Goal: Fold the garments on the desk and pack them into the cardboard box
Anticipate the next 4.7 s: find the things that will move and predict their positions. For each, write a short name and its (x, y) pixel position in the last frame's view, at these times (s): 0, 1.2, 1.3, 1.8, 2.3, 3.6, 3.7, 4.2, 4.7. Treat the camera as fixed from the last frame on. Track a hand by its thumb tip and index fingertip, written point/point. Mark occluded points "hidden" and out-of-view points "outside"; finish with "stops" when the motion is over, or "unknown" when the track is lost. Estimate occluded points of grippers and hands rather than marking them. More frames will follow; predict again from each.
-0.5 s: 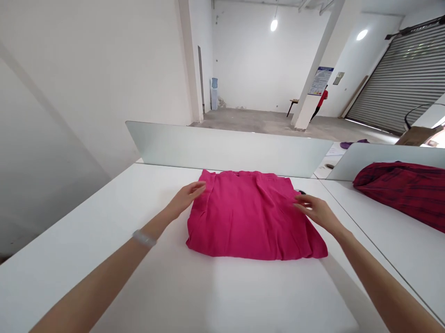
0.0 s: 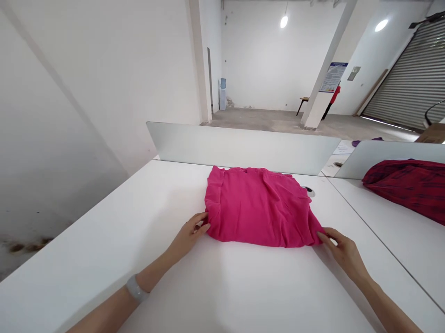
magenta pink top: (259, 209) (258, 292) (262, 294) (269, 289) (264, 289) (261, 299) (263, 300) (257, 294) (249, 295)
right hand: (318, 232)/(315, 234) outside outside outside outside outside outside (302, 218)/(299, 216) (277, 213)/(270, 206)

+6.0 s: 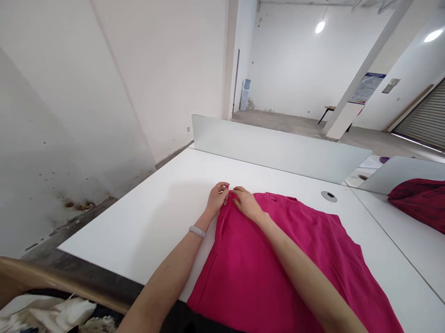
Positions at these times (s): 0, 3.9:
magenta pink top: (282, 264) (294, 263)
left hand: (227, 190)/(229, 187) outside/(347, 331)
right hand: (236, 198)/(231, 196) (311, 207)/(304, 194)

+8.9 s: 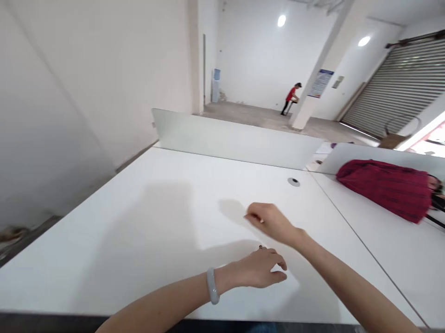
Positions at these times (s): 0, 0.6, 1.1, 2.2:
red plaid shirt: (386, 186) (386, 186) (379, 178) (352, 203)
right hand: (248, 218)/(252, 226) (343, 197)/(339, 193) (355, 188)/(356, 189) unknown

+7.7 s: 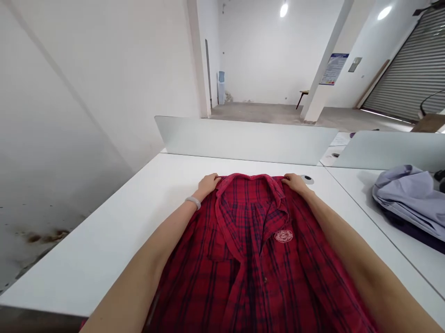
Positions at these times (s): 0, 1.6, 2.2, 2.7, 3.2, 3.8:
red plaid shirt: (254, 264) (259, 266) (262, 267) (260, 257) (257, 245) (256, 240)
left hand: (220, 178)/(219, 181) (200, 237)/(202, 220) (199, 236)/(202, 220) (224, 186)/(221, 190) (248, 166)/(245, 163) (245, 274)/(250, 248)
right hand: (283, 180)/(282, 181) outside outside (287, 292)/(286, 303) (268, 210)/(270, 216) (239, 166)/(244, 169)

